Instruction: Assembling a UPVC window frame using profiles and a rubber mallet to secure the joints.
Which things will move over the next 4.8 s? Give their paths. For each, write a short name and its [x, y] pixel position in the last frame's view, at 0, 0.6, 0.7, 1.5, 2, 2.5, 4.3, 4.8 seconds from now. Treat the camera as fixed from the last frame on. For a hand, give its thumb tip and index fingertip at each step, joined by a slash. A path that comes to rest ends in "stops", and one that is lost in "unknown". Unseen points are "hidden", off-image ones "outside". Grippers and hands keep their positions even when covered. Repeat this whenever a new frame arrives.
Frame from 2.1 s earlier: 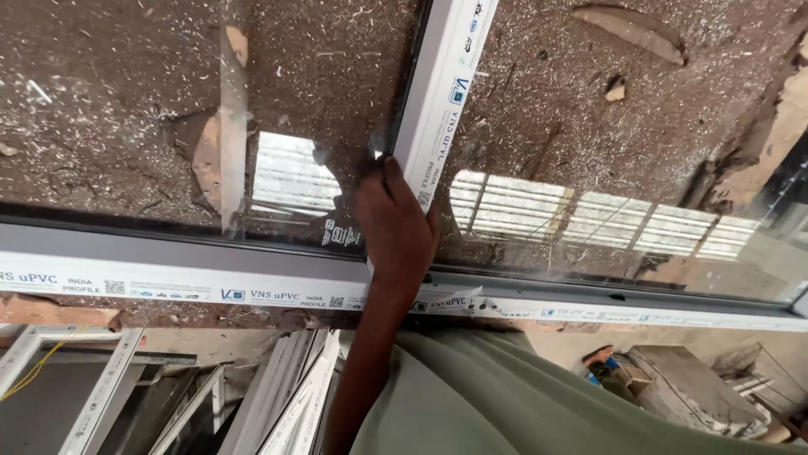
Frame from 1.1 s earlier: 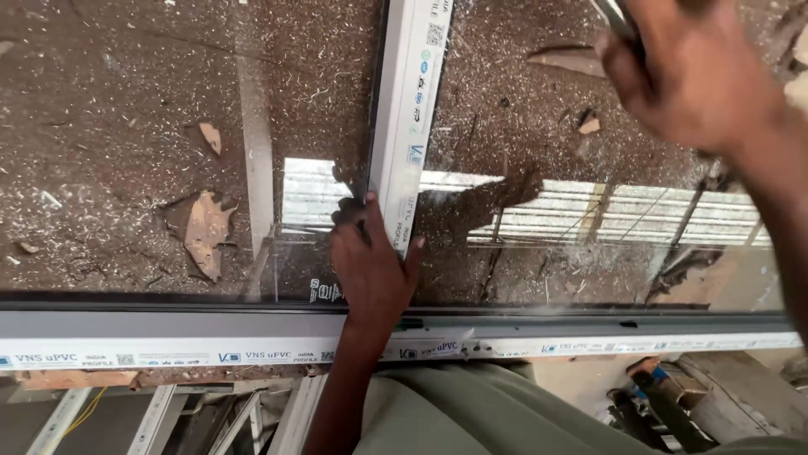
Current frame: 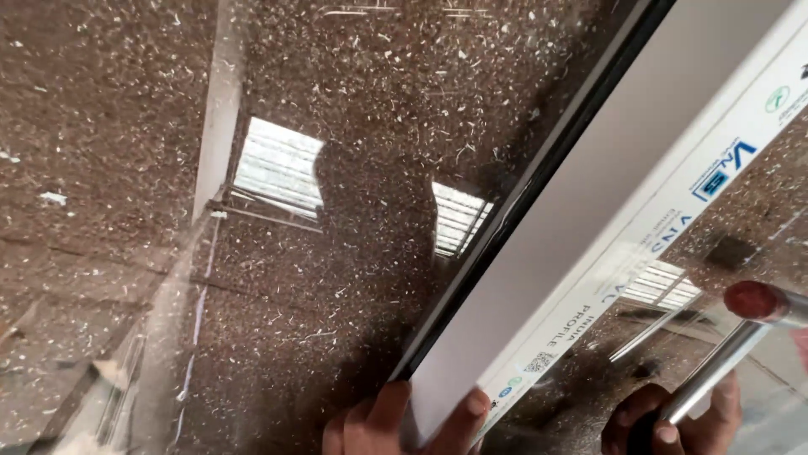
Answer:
red-faced mallet with steel shaft and black grip: [710, 372] outside outside outside [688, 383] outside hidden [785, 406]
left hand: [480, 417]/[486, 371] [525, 441]/[492, 362] [532, 439]/[511, 364] outside/[537, 394] [555, 441]/[539, 370] [545, 435]/[529, 362] [512, 391]/[517, 353] outside/[554, 390]
right hand: [664, 414]/[727, 361] [734, 417]/outside [728, 428]/outside outside outside/[646, 437] outside unknown

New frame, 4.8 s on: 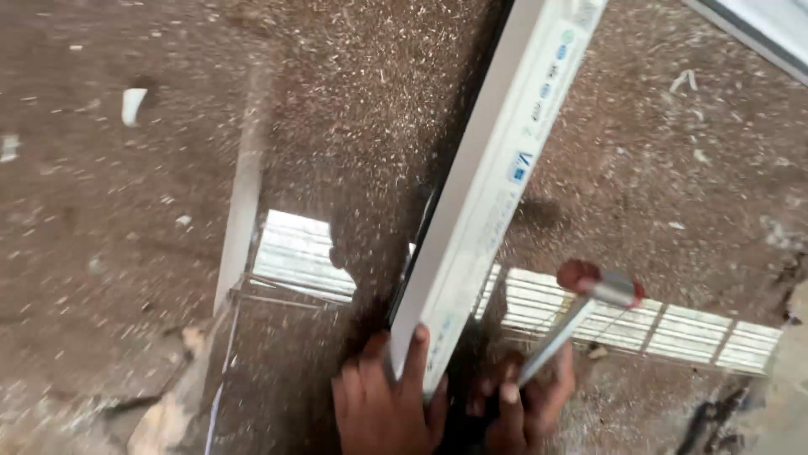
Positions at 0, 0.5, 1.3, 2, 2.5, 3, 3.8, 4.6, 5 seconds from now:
red-faced mallet with steel shaft and black grip: [558, 336] [536, 308] [538, 311] [530, 311] [534, 311] [535, 302] [537, 303] [534, 306] [550, 322]
left hand: [440, 375]/[419, 326] [447, 449]/[394, 390] [404, 416]/[342, 366] [410, 416]/[346, 367] [412, 419]/[346, 373] [414, 413]/[346, 369] [416, 420]/[349, 378] [413, 405]/[350, 363] [424, 416]/[358, 372]
right hand: [506, 375]/[563, 330] [514, 332]/[537, 290] [515, 348]/[546, 294] [516, 345]/[542, 295] [515, 345]/[542, 296] [516, 337]/[542, 290] [515, 341]/[545, 297] [513, 342]/[546, 297] [526, 360]/[559, 311]

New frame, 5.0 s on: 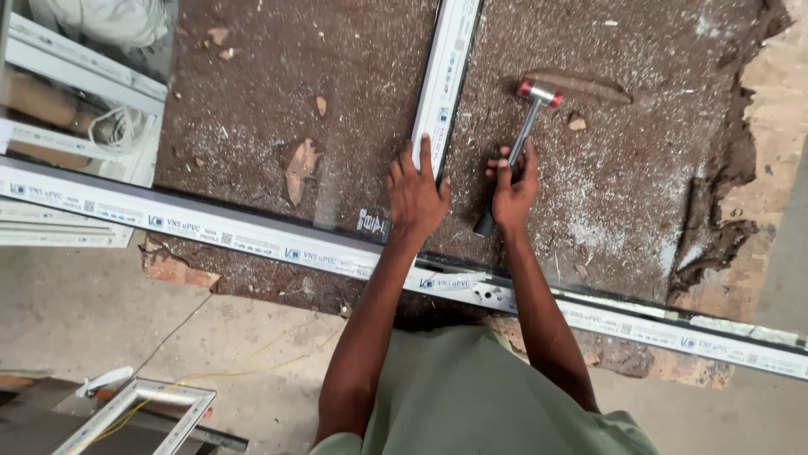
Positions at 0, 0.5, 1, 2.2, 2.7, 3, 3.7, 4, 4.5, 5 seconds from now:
red-faced mallet with steel shaft and black grip: [521, 139] [518, 141] [520, 139] [522, 137] [510, 155] [495, 155] [489, 155] stops
right hand: [506, 160]/[528, 136] [503, 159]/[525, 137] [505, 160]/[527, 138] [508, 158]/[531, 136] [493, 185]/[491, 174] [478, 191]/[480, 187] [469, 193]/[474, 183] [469, 193]/[474, 177] stops

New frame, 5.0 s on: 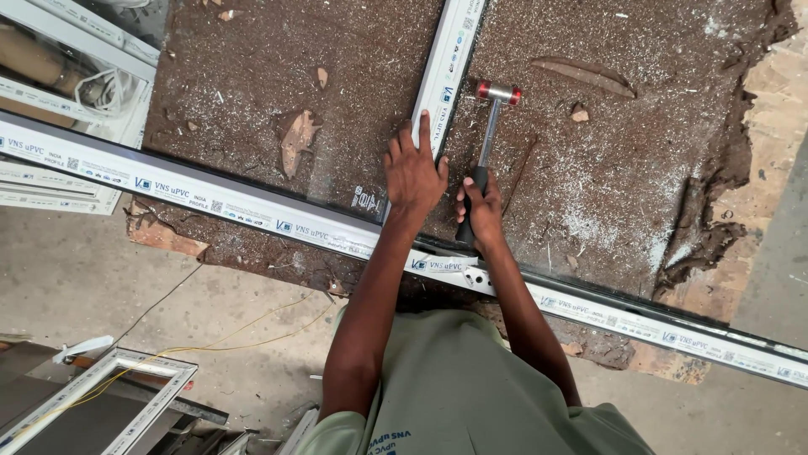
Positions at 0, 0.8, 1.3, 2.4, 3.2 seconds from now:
left hand: [444, 159]/[419, 113] [445, 158]/[420, 110] [445, 158]/[418, 111] [442, 157]/[418, 109] [453, 147]/[423, 97]

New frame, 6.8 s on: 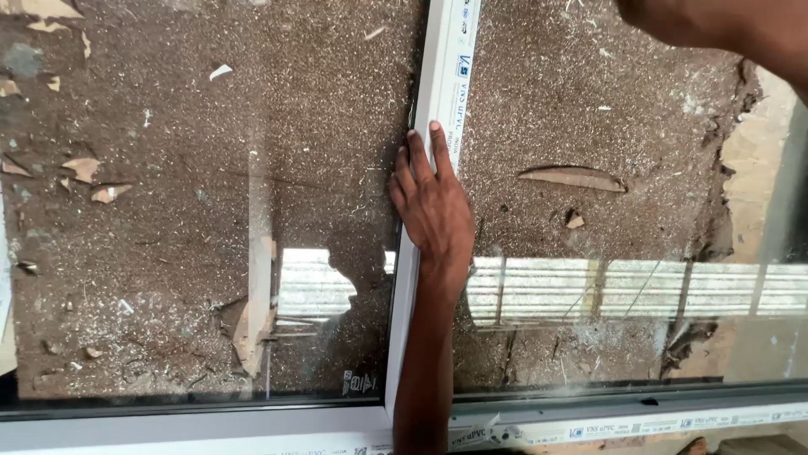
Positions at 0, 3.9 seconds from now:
left hand: [447, 176]/[431, 123] [434, 255]/[395, 228]

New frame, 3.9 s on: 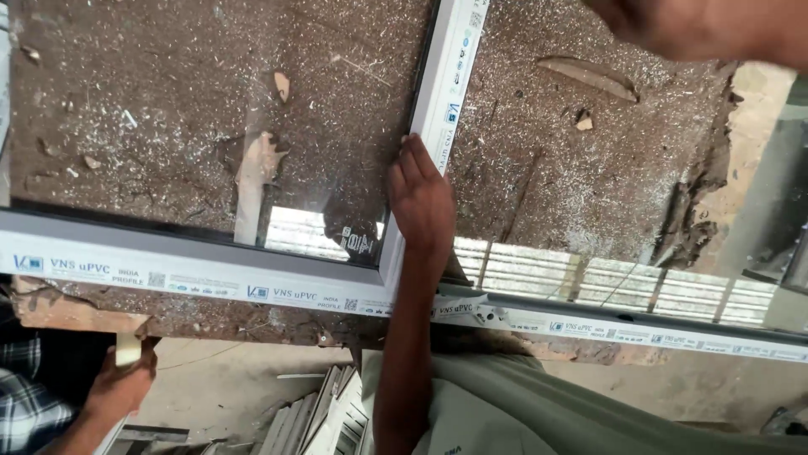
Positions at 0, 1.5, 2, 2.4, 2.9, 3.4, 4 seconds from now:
red-faced mallet with steel shaft and black grip: hidden [449, 167] [468, 154] [510, 161] [555, 169] [552, 183] [566, 201]
left hand: [442, 169]/[410, 133] [411, 237]/[384, 214] [407, 230]/[382, 210] [408, 219]/[384, 204] [420, 191]/[406, 181] [431, 158]/[423, 154] [434, 153]/[424, 147]

